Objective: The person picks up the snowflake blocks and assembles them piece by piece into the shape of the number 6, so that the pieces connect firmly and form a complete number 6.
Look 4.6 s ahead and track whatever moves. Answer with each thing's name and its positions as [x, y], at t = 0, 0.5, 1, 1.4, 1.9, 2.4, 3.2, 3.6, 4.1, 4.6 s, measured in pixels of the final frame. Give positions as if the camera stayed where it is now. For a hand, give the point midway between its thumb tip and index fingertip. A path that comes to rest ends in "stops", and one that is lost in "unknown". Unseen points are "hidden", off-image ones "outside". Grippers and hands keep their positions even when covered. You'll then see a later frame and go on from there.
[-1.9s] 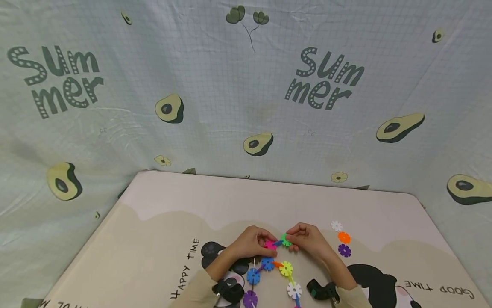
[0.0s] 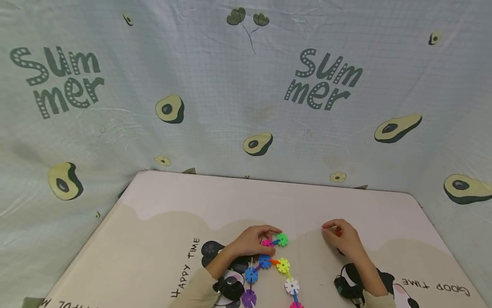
white snowflake block: [336, 224] [337, 223] [327, 228] [305, 236] [291, 240] [287, 241] stops
right hand: [320, 229] [333, 225] [323, 225] [303, 233] [289, 241] [285, 243] [297, 245] [322, 244] [339, 249] [337, 249]

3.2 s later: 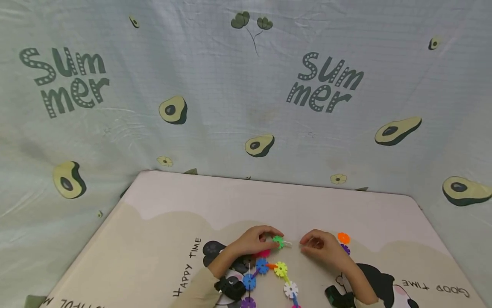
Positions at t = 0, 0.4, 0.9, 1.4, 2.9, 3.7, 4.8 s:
white snowflake block: [287, 243] [287, 244] [287, 243] [287, 243] [286, 243] [283, 239] [282, 234]
purple snowflake block: [346, 250] [345, 250] [343, 250] [343, 251] [296, 246] [290, 243] [291, 235]
right hand: [298, 246] [323, 245] [340, 250] [337, 251] [294, 241] [289, 237] [341, 234]

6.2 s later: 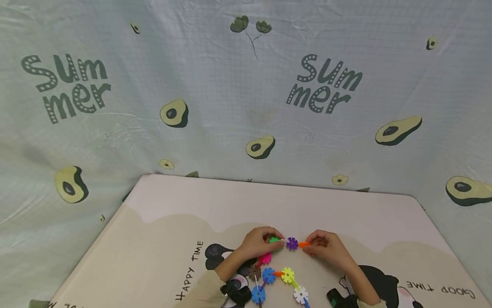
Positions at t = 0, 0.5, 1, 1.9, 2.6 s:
left hand: [280, 243] [281, 242] [281, 243] [277, 233] [256, 273]
right hand: [302, 245] [299, 244] [298, 243] [294, 239] [291, 278]

